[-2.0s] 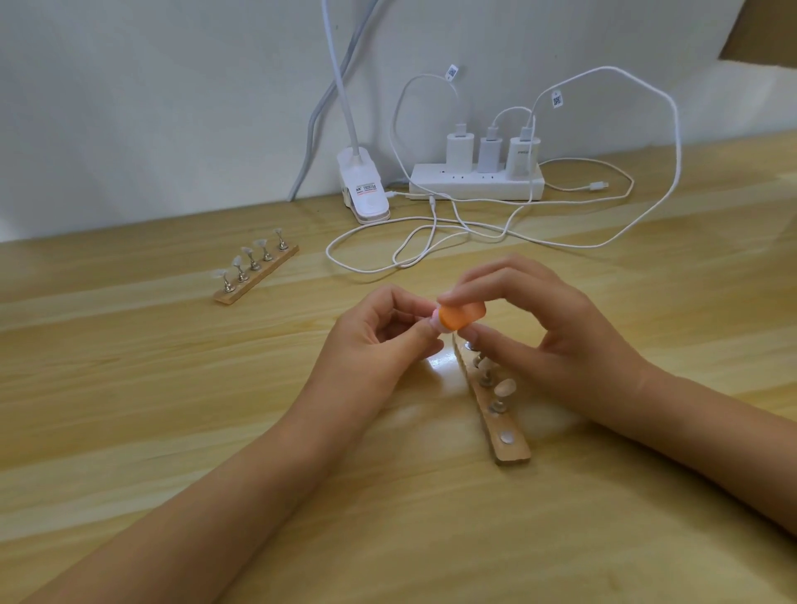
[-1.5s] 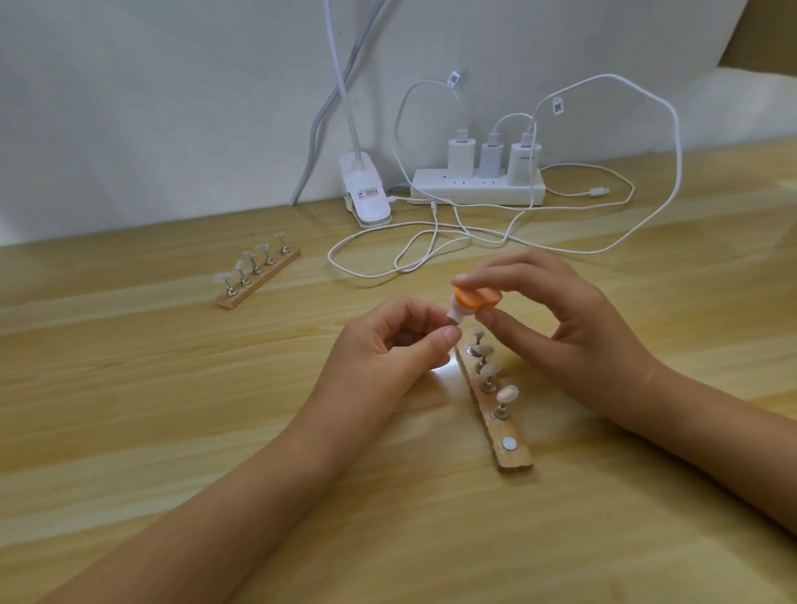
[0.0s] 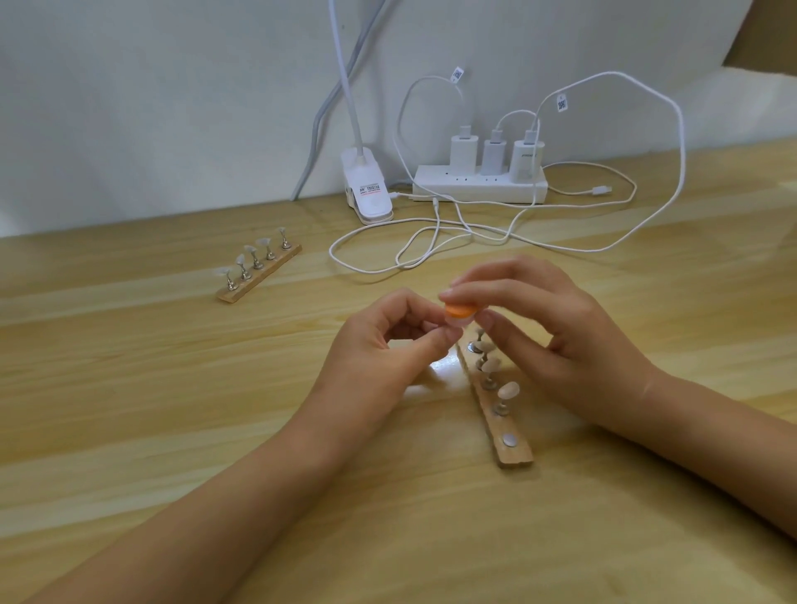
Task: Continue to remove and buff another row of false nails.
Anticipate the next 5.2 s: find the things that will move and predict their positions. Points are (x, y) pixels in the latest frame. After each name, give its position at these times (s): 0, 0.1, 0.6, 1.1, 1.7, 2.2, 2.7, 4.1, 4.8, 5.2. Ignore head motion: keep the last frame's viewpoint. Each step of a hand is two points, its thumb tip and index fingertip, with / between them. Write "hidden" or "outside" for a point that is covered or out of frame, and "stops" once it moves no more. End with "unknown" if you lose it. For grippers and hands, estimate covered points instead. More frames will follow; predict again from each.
orange and pink nail buffer: (461, 313) (456, 318) (462, 323) (476, 297) (473, 291) (467, 294) (469, 289) (459, 301) (462, 296) (467, 298)
false nail on metal stand: (452, 324) (452, 322) (451, 313) (451, 304) stops
left hand: (466, 333)/(458, 333) (467, 331)/(456, 334) (470, 332)/(465, 329) (448, 317)/(455, 318) (458, 320)/(452, 324) (460, 313)/(445, 321) (462, 313)/(444, 319) (449, 315)/(445, 320) stops
right hand: (479, 313)/(447, 296) (477, 315)/(444, 299) (481, 325)/(448, 311) (479, 315)/(461, 282) (467, 302)/(473, 283) (464, 310)/(474, 279) (467, 307)/(470, 273) (461, 320)/(461, 297) (455, 313)/(457, 293) (462, 316)/(452, 284)

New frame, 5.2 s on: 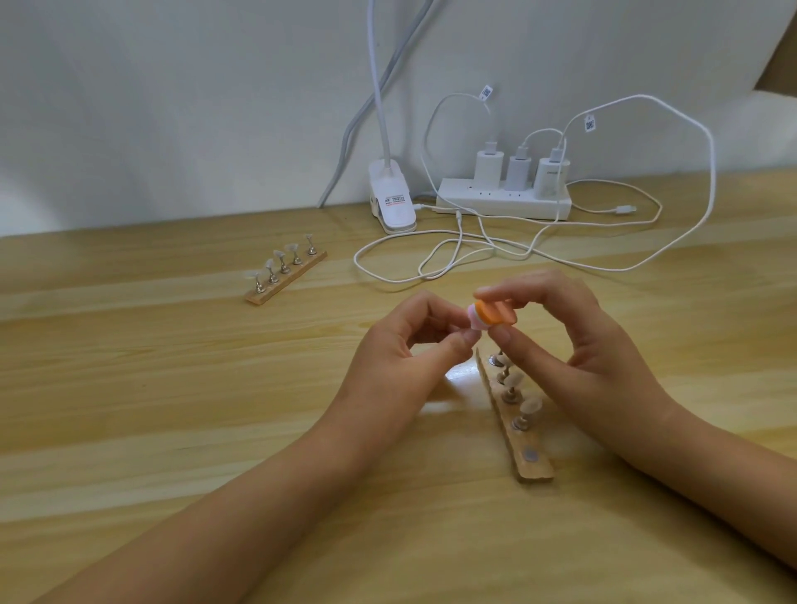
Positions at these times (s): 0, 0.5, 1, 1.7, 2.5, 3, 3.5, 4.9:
orange and pink nail buffer: (493, 313) (489, 315) (495, 306) (531, 269) (519, 277) (492, 314) (497, 309) (499, 311)
false nail on metal stand: (474, 320) (473, 318) (480, 322) (483, 347) (473, 321) (471, 323) (480, 319) (478, 318)
left hand: (477, 332)/(473, 334) (480, 330)/(475, 331) (481, 333)/(474, 335) (445, 305)/(450, 303) (485, 338)/(475, 339) (478, 328)/(478, 336) (476, 330)/(481, 326) (470, 330)/(481, 332)
right hand: (487, 331)/(479, 299) (482, 328)/(479, 304) (498, 325)/(496, 296) (530, 285)/(535, 262) (521, 292)/(515, 270) (486, 332)/(476, 302) (493, 325)/(481, 298) (497, 326)/(480, 299)

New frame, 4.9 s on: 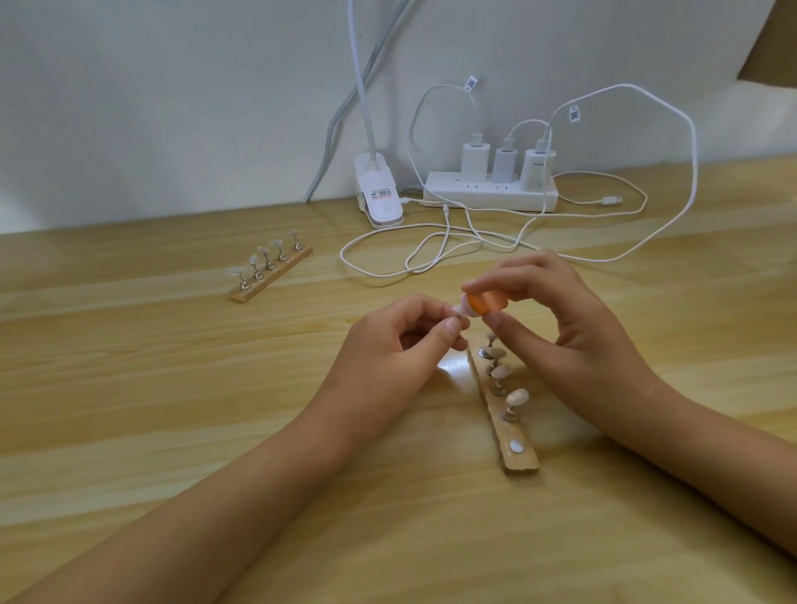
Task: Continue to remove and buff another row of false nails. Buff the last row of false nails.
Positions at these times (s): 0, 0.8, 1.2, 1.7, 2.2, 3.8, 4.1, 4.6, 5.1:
orange and pink nail buffer: (483, 303) (491, 293) (472, 320) (506, 271) (492, 290) (501, 310) stops
cardboard strip of false nails: (503, 406) (503, 406) (503, 406) (503, 406) (503, 406) (503, 406) (499, 404) (776, 281) hidden
false nail on metal stand: (462, 310) (474, 319) (474, 317) (474, 315) (474, 313) (549, 448) (531, 433) outside hidden
left hand: (455, 322)/(467, 324) (464, 328)/(467, 325) (466, 328)/(469, 332) (470, 324)/(473, 317) (465, 329)/(468, 324) (538, 447)/(532, 443) (502, 419)/(505, 415) (452, 338)/(453, 334) unknown
right hand: (482, 317)/(464, 291) (483, 304)/(470, 273) (481, 328)/(452, 299) (501, 287)/(501, 257) (478, 310)/(487, 276) (569, 410)/(549, 376) (507, 504)/(536, 438) (786, 316)/outside unknown

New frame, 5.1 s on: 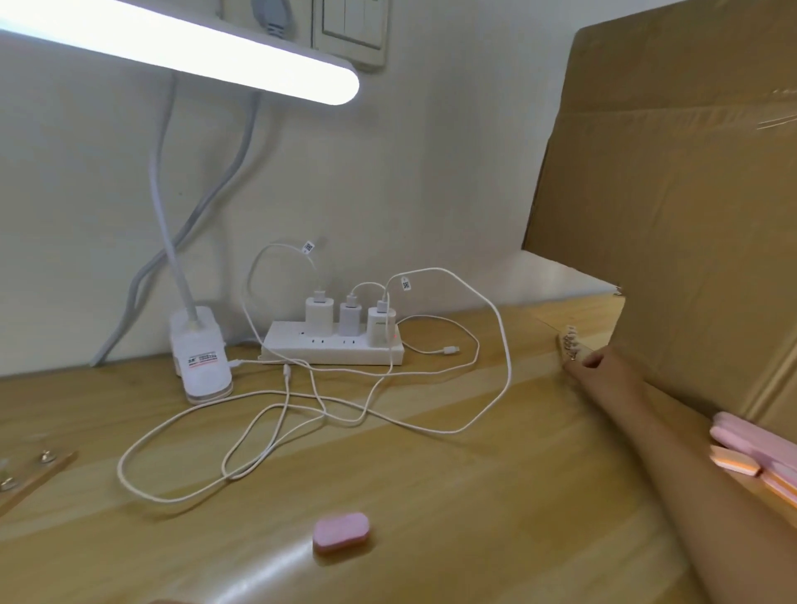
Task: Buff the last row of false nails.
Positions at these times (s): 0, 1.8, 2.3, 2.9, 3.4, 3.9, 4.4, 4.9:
orange and pink nail buffer: (341, 532) (341, 532) (341, 532) (341, 532) (322, 544) (344, 531) (357, 505) (349, 524)
cardboard strip of false nails: (20, 483) (20, 483) (20, 483) (20, 483) outside outside outside outside
false nail on metal stand: (39, 446) (39, 446) (39, 446) (39, 446) (39, 446) outside outside outside

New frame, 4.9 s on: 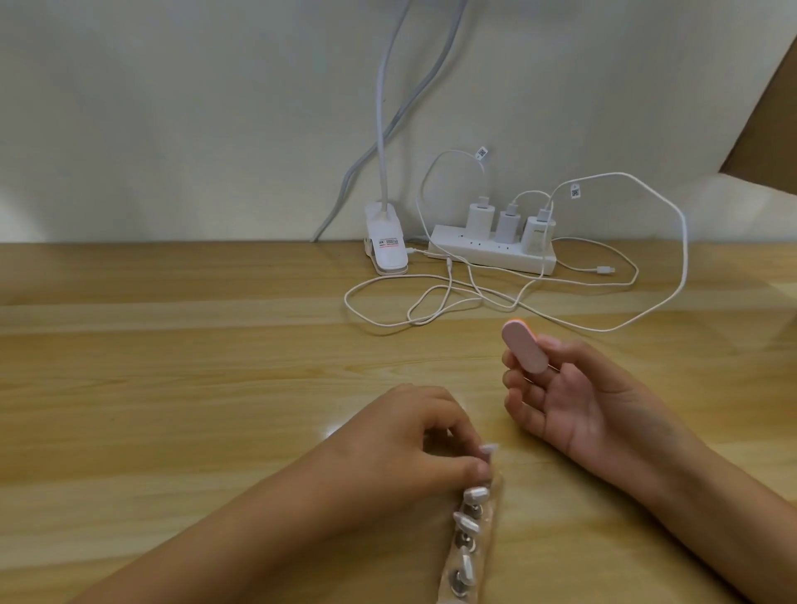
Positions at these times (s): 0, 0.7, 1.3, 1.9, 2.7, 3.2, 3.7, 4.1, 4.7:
orange and pink nail buffer: (524, 346) (473, 404) (471, 398) (477, 389) (480, 378) (479, 388) (476, 394) (487, 388) (478, 387)
false nail on metal stand: (487, 451) hidden hidden hidden (469, 392) (471, 392) (472, 392) (474, 392) (466, 389)
left hand: (493, 471)/(486, 462) (471, 409)/(483, 414) (468, 409)/(477, 413) (473, 408)/(483, 414) (466, 404)/(460, 412) (468, 405)/(461, 414) (471, 403)/(458, 413) (477, 404)/(460, 411) (463, 403)/(454, 409)
right hand: (542, 344)/(511, 340) (493, 402)/(456, 373) (492, 400)/(455, 376) (488, 396)/(459, 369) (482, 400)/(473, 357) (477, 410)/(467, 366) (472, 406)/(472, 376) (485, 408)/(489, 378) (477, 398)/(472, 371)

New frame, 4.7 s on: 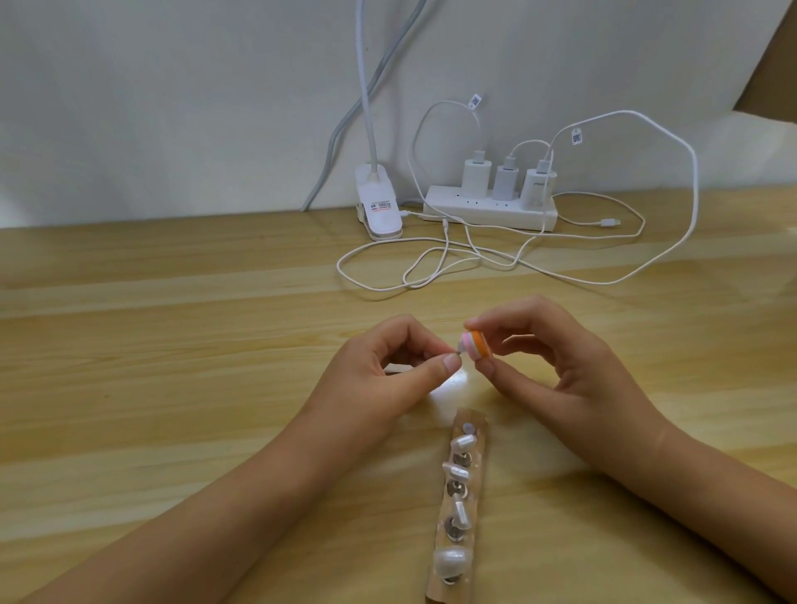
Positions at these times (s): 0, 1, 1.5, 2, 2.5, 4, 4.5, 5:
orange and pink nail buffer: (476, 345) (478, 343) (484, 339) (481, 342) (479, 346) (497, 324) (488, 331) (483, 339)
left hand: (460, 361)/(451, 367) (467, 360)/(463, 359) (469, 359)/(463, 360) (464, 356)/(458, 357) (463, 360)/(459, 358) (457, 351)/(458, 353) (466, 365)/(455, 364) (467, 370)/(453, 370)
right hand: (474, 354)/(468, 327) (481, 358)/(467, 324) (479, 357)/(462, 325) (474, 363)/(468, 332) (474, 367)/(474, 338) (499, 331)/(503, 299) (491, 343)/(495, 308) (479, 352)/(487, 323)

